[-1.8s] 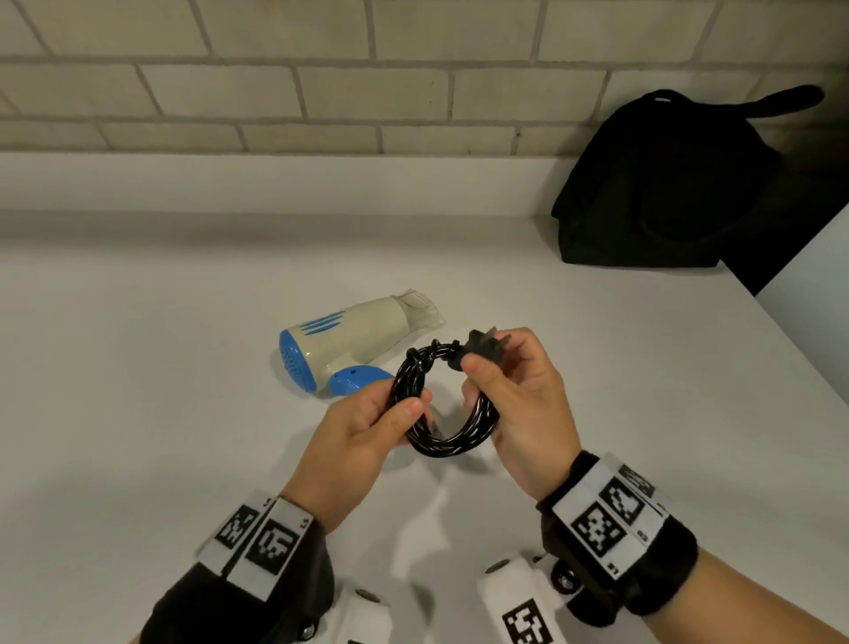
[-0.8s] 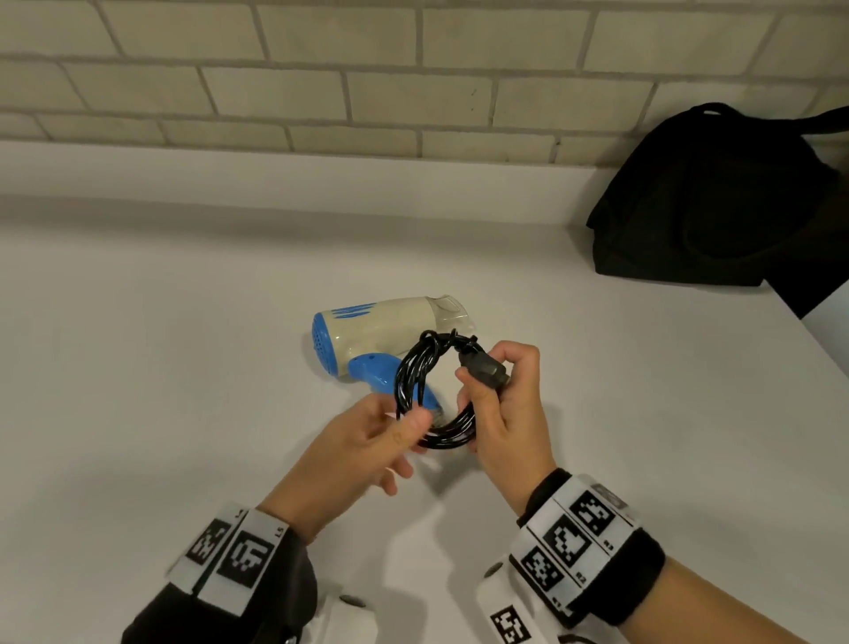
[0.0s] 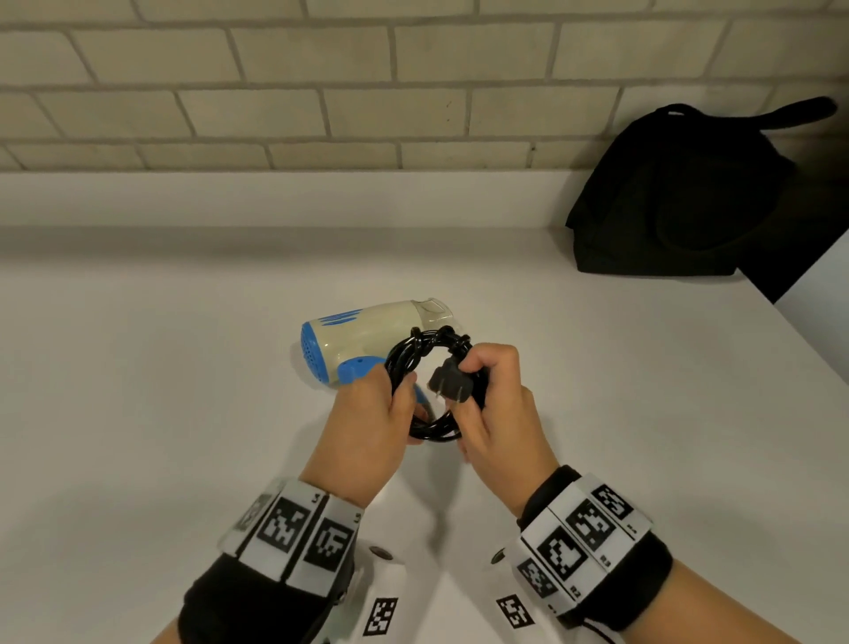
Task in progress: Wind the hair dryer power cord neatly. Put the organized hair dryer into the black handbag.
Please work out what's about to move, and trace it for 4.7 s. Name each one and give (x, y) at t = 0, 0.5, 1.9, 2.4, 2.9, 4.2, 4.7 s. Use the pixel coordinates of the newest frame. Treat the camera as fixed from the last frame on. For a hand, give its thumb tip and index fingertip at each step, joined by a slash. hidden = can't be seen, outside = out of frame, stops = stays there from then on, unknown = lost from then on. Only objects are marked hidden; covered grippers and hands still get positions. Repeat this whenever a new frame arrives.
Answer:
coiled black power cord: (432, 382) (408, 416) (411, 393) stops
black handbag: (679, 194) (679, 194) (679, 194) (665, 196) (650, 231) (578, 345) (605, 338)
left hand: (409, 362)/(416, 389) (400, 388)/(395, 372) (299, 415)/(300, 370) unknown
right hand: (445, 383)/(454, 377) (403, 392)/(418, 382) (616, 330)/(604, 313) (701, 187)/(695, 155) (715, 199)/(694, 183) (683, 366)/(664, 371) (792, 288)/(787, 302)

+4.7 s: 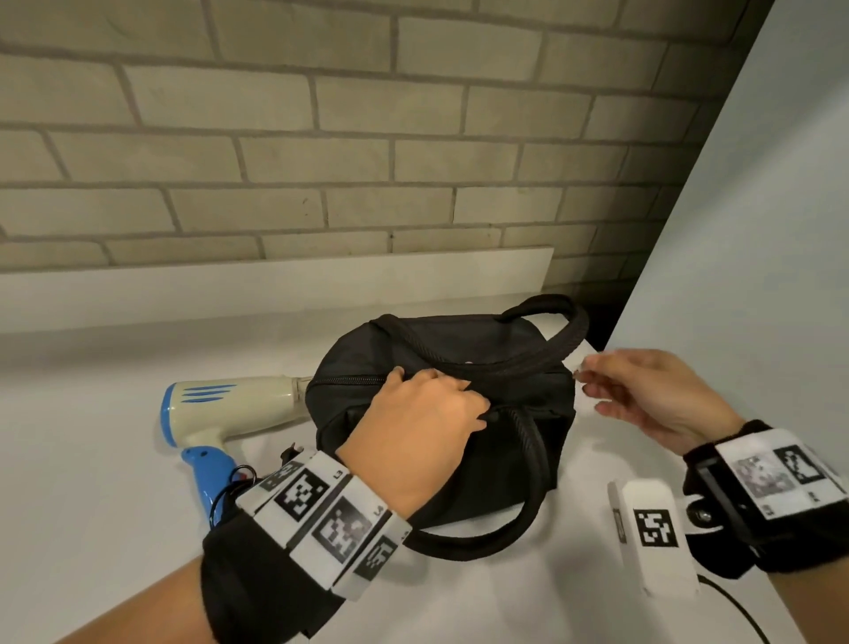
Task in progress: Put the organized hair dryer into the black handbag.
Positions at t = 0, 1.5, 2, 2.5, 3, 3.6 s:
black handbag: (448, 418) (449, 420) (446, 424) (436, 427) (438, 428) (419, 424)
left hand: (484, 412)/(491, 394) (482, 340)/(480, 341) (309, 428)/(306, 437) (318, 468)/(325, 473) (307, 394)/(324, 399) (406, 304)/(404, 291)
right hand: (581, 355)/(578, 369) (504, 362)/(502, 375) (521, 357)/(516, 372) (442, 425)/(432, 390) (455, 424)/(442, 392) (435, 461)/(461, 446)

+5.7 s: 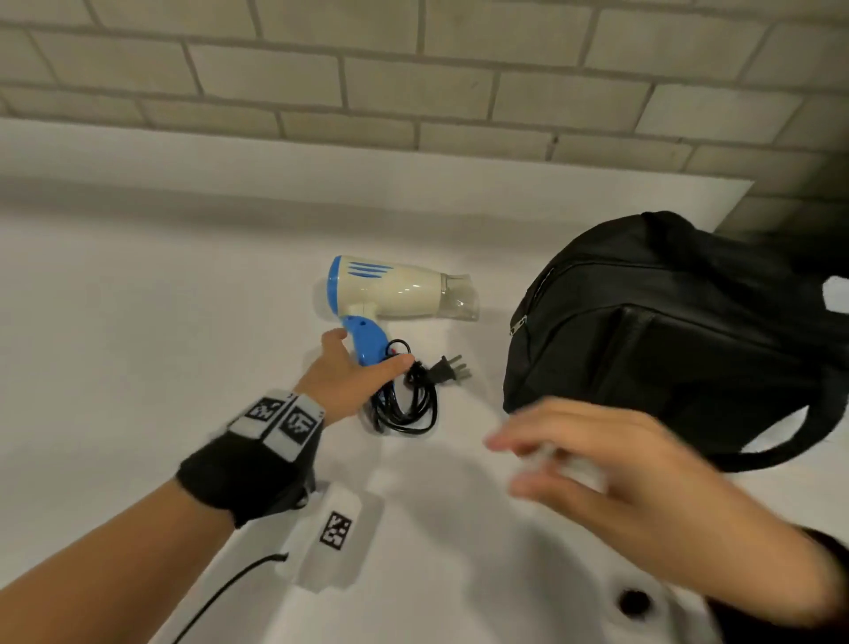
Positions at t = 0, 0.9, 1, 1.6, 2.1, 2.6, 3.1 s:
coiled black power cord: (407, 394) (409, 401) (407, 406) (408, 398) (382, 383) (357, 374) (346, 390)
left hand: (414, 357)/(349, 328) (413, 370)/(444, 332) (413, 372)/(440, 343) (415, 375)/(418, 365) (397, 357)/(384, 325) (367, 366)/(327, 323) (379, 356)/(382, 343)
right hand: (521, 505)/(495, 469) (415, 376)/(420, 357) (414, 385)/(417, 364) (420, 315)/(429, 287) (376, 312)/(381, 315) (363, 352)/(351, 313) (345, 338)/(341, 325)

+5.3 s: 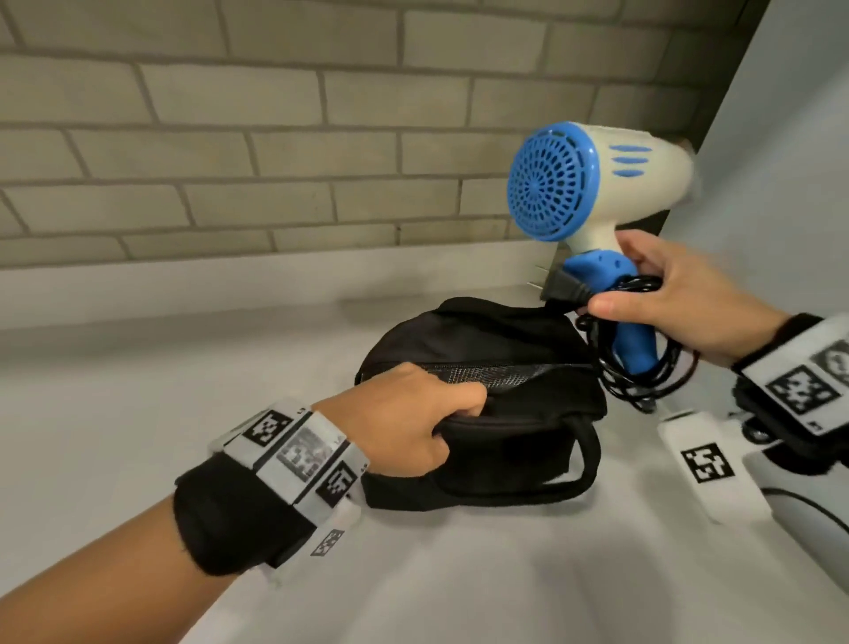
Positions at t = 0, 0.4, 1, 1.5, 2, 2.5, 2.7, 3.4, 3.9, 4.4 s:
white and blue hair dryer: (608, 193) (493, 209) (433, 327) (400, 318) (442, 401) (413, 418) (425, 408) (411, 403) (408, 385) (387, 428)
coiled black power cord: (637, 345) (514, 326) (503, 404) hidden hidden hidden hidden hidden hidden hidden
black handbag: (484, 409) (490, 436) (503, 453) (461, 455) (478, 454) (456, 467) (462, 469) (440, 464) (444, 444) (440, 452)
left hand: (434, 431)/(453, 428) (448, 446)/(486, 441) (476, 475)/(493, 493) (467, 477)/(475, 499) (468, 496)/(430, 502) (407, 413)/(421, 364) (378, 410)/(433, 370) (390, 380)/(404, 365) (372, 335)/(362, 345) (387, 361)/(371, 364)
right hand: (599, 327)/(570, 254) (473, 348)/(479, 262) (468, 436)/(440, 357) (421, 423)/(401, 349) (470, 440)/(473, 442) (465, 431)/(449, 423) (511, 421)/(481, 420) (415, 405)/(416, 357) (461, 284)/(475, 292) (401, 444)/(363, 371)

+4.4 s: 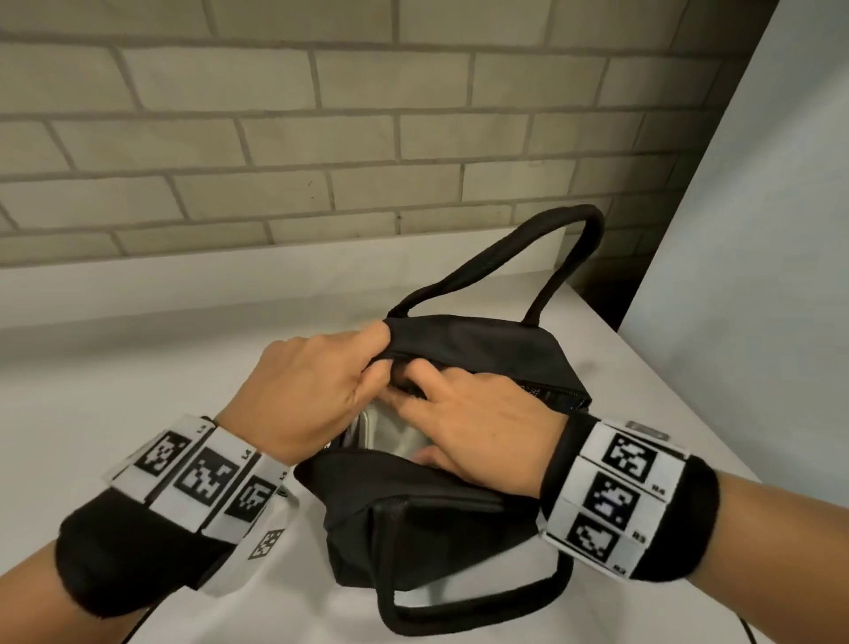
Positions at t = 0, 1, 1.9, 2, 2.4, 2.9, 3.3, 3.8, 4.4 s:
black handbag: (444, 458) (442, 442) (436, 457) (430, 456) (428, 455) (430, 452) (434, 460) (429, 450) (438, 436)
left hand: (385, 363)/(368, 366) (326, 418)/(321, 432) (339, 483)/(345, 499) (326, 485)/(323, 506) (349, 381)/(323, 421) (322, 477)/(309, 462) (331, 474)/(322, 467) (319, 494)/(303, 499) (497, 510)/(492, 455)
right hand: (403, 447)/(362, 372) (483, 405)/(468, 357) (346, 491)/(312, 438) (341, 491)/(319, 430) (294, 455)/(331, 418) (273, 449)/(294, 424) (326, 418)/(310, 421) (541, 332)/(523, 330) (550, 337)/(543, 338)

